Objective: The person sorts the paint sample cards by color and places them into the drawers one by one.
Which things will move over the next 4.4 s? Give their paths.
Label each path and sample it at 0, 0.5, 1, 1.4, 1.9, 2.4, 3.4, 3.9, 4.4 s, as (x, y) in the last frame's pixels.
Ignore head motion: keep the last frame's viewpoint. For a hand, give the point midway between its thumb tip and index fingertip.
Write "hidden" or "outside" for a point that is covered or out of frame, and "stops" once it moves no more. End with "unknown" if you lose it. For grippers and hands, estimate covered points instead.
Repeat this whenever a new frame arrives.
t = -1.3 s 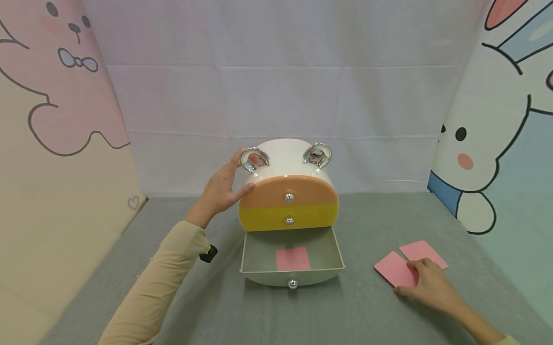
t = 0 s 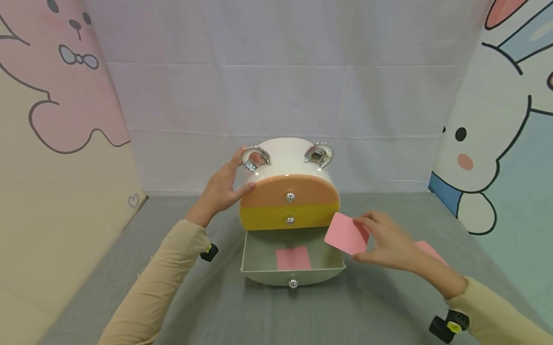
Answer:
pink paint sample card: (347, 235) (319, 241) (304, 250) (295, 259) stops
pink paint sample card: (429, 252) (429, 252) (429, 252) (429, 252) (429, 252) (420, 253) (412, 256) (385, 236) (360, 231)
right hand: (352, 240) (323, 244) (309, 246) (314, 244) (357, 240) (417, 258) (419, 262) (391, 243) (365, 236)

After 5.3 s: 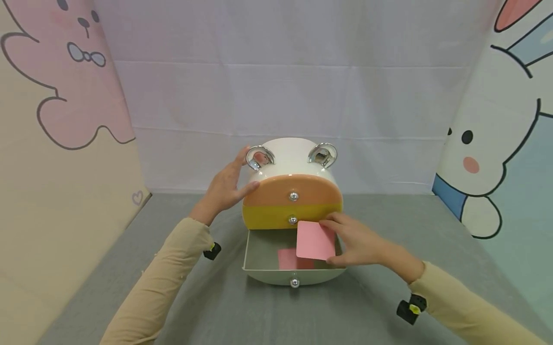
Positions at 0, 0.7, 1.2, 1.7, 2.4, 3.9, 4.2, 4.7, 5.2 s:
pink paint sample card: (316, 241) (295, 258) (295, 258) (295, 258) (295, 258) hidden hidden hidden hidden
gray-green drawer with silver knob: (295, 261) (295, 261) (295, 261) (295, 261) (295, 260) (293, 241) (293, 238) stops
right hand: (320, 243) (310, 247) (318, 246) (315, 267) (298, 288) (294, 250) (294, 244) (293, 241) unknown

